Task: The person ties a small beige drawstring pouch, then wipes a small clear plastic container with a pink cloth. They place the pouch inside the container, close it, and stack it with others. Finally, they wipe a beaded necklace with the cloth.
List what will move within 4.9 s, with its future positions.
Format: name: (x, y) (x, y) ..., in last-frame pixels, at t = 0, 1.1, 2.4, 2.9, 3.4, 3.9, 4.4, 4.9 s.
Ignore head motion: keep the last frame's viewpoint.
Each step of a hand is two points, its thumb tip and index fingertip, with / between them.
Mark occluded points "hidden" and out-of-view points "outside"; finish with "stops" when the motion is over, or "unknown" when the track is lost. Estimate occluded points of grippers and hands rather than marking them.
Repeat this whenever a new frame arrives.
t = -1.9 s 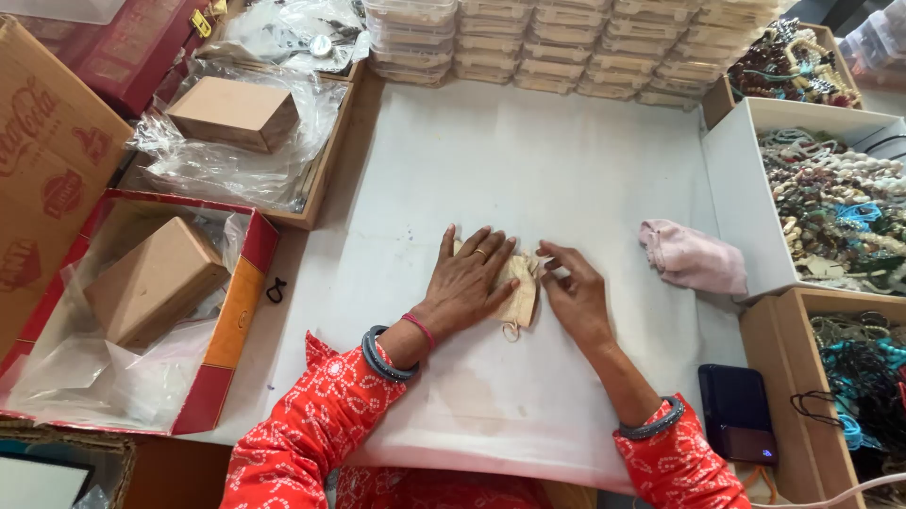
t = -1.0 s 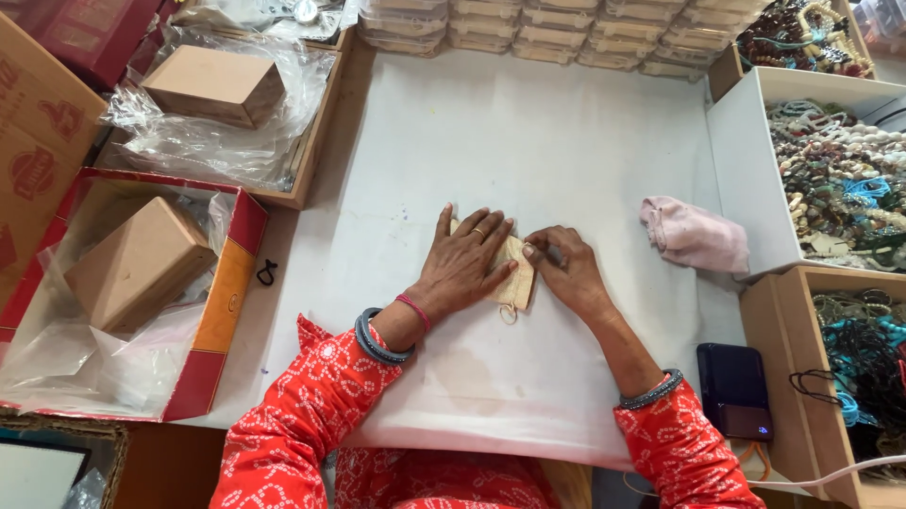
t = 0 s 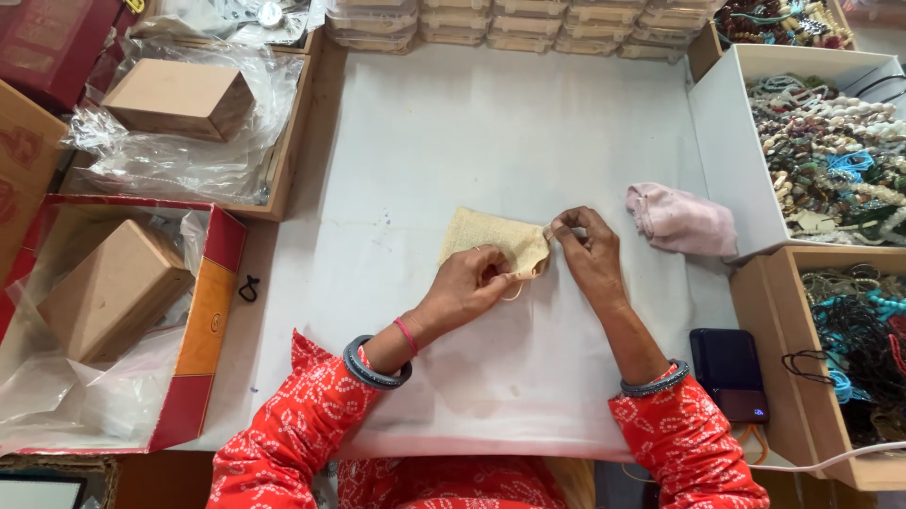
left hand: (513, 276)/(500, 276) (494, 274)/(502, 276) (543, 313)/(517, 290) (515, 311)/(516, 296) (511, 314)/(505, 305) (506, 305)/(497, 304) (501, 294)/(491, 296) (497, 282)/(495, 286)
right hand: (558, 222)/(558, 224) (564, 225)/(564, 223) (554, 235)/(553, 232) (545, 262)/(542, 249) (545, 267)/(541, 253) (546, 263)/(543, 250) (555, 250)/(546, 242) (542, 266)/(550, 259)

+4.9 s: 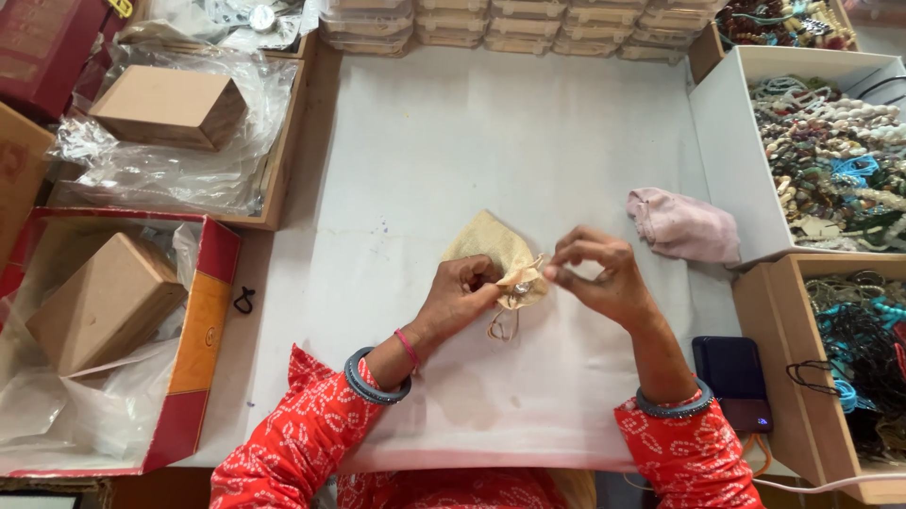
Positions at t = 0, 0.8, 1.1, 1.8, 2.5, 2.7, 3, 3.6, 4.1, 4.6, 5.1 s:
left hand: (498, 286)/(495, 290) (520, 284)/(494, 285) (526, 294)/(497, 286) (500, 266)/(500, 272) (503, 278)/(497, 281) (502, 269)/(501, 276) (502, 277)/(497, 285) (495, 271)/(490, 278) (470, 267)/(464, 272) (465, 258)/(457, 265) (462, 252)/(459, 256)
right hand: (544, 271)/(552, 264) (531, 278)/(536, 277) (532, 273)/(541, 273) (530, 272)/(541, 272) (534, 268)/(545, 269) (534, 268)/(542, 268) (545, 253)/(545, 245) (543, 268)/(531, 248) (541, 289)/(531, 275) (535, 288)/(529, 276) (555, 267)/(548, 264)

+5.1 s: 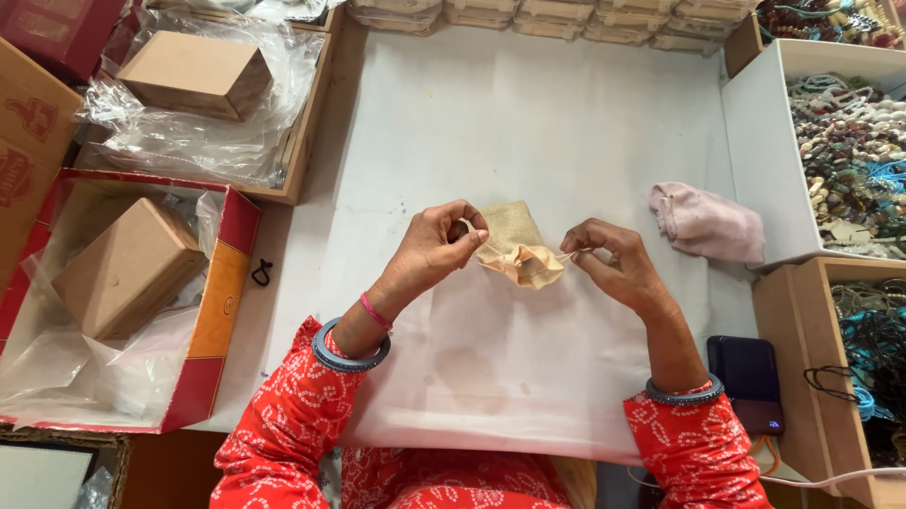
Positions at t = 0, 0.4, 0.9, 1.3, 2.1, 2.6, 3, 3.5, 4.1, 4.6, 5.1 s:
left hand: (485, 232)/(481, 237) (495, 233)/(493, 234) (509, 271)/(510, 263) (500, 261)/(510, 251) (500, 258)/(510, 249) (497, 245)/(509, 235) (504, 253)/(517, 242) (502, 246)/(513, 242) (500, 243)/(512, 243) (499, 245)/(511, 245) (502, 252)/(509, 254)
right hand: (578, 254)/(572, 250) (583, 245)/(575, 244) (566, 259)/(563, 254) (563, 261)/(562, 255) (529, 276)/(539, 249) (529, 267)/(536, 260) (524, 264)/(535, 252) (547, 254)/(545, 254) (574, 246)/(561, 240) (567, 240)/(559, 235) (570, 238)/(565, 234)

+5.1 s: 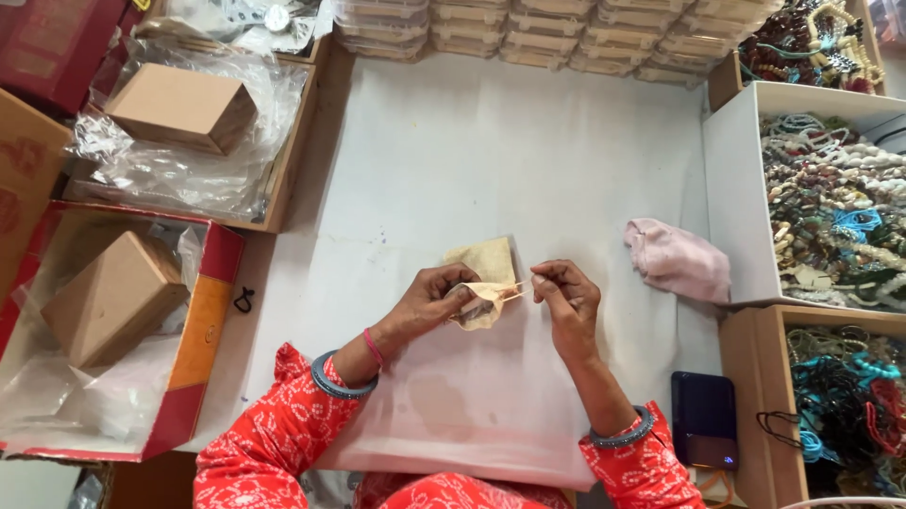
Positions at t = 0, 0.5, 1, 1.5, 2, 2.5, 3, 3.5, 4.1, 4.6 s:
small beige drawstring pouch: (483, 277) (479, 284) (474, 286) (479, 289) (480, 273) (475, 274) (476, 285) (468, 286) (493, 301) (491, 333)
right hand: (539, 278)/(534, 274) (535, 276)/(538, 263) (531, 279)/(535, 264) (537, 279)/(541, 262) (538, 281)/(540, 262) (514, 293)/(509, 272) (535, 287)/(531, 261) (501, 306)/(490, 285) (530, 287)/(529, 277) (531, 286)/(523, 285)

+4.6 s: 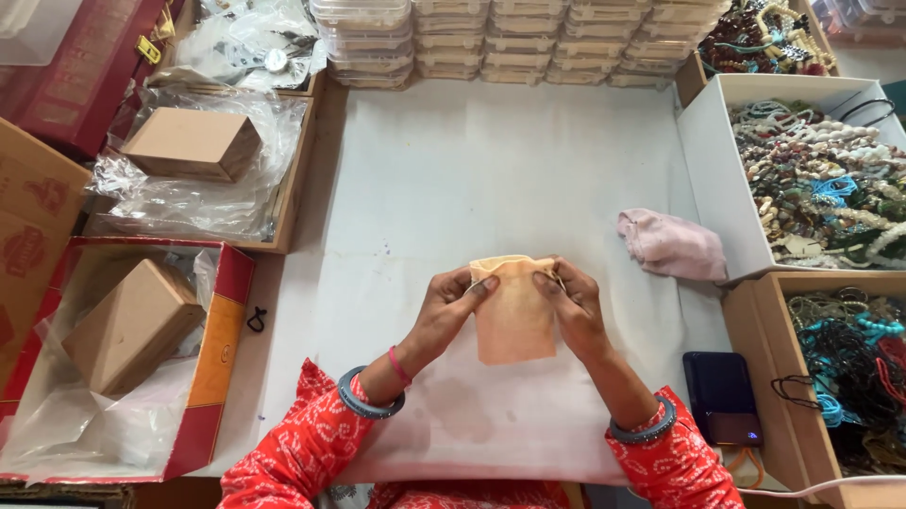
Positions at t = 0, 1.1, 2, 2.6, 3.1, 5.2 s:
small beige drawstring pouch: (512, 310) (502, 297) (502, 297) (502, 297) (571, 279) (562, 264)
left hand: (490, 282)/(501, 284) (444, 258)/(445, 233) (462, 264)/(461, 240) (456, 281)/(445, 252) (168, 383)/(131, 357) unknown
right hand: (540, 276)/(532, 277) (558, 255)/(563, 232) (533, 274)/(543, 240) (571, 231)/(587, 207) (511, 239)/(518, 207) (546, 226)/(567, 187)

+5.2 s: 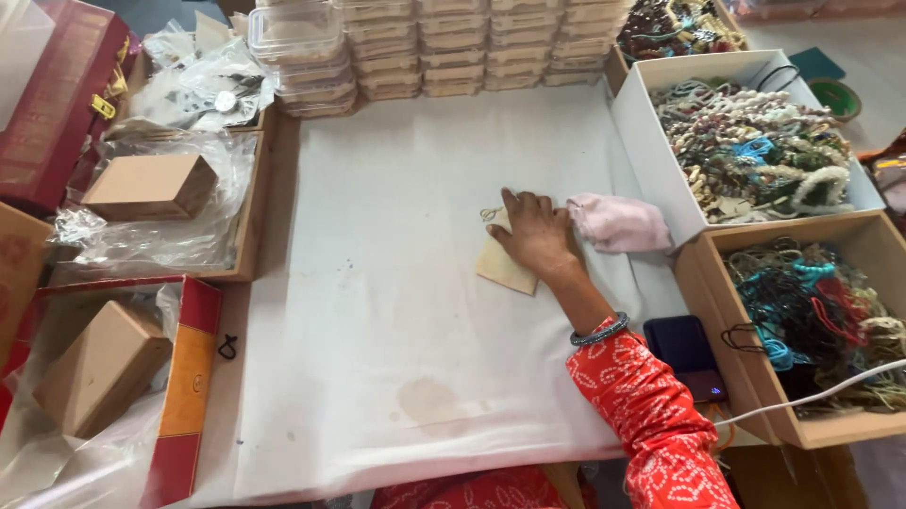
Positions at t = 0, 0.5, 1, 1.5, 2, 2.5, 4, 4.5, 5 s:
small beige drawstring pouch: (507, 257) (516, 183) stops
pink cloth: (619, 223) (619, 223) (573, 205) (447, 243) (442, 247) (447, 241) (453, 242) (468, 239) (501, 222)
small clear plastic container: hidden (458, 259) (467, 241) (474, 248) (473, 245) (473, 244) (464, 254) stops
right hand: (489, 225)/(505, 187) (566, 190)/(593, 157) (567, 219)/(571, 193) (431, 272)/(427, 248) (430, 276)/(422, 253) (434, 270)/(428, 250) (440, 266)/(439, 240) (456, 257)/(454, 237) (493, 224)/(492, 210)

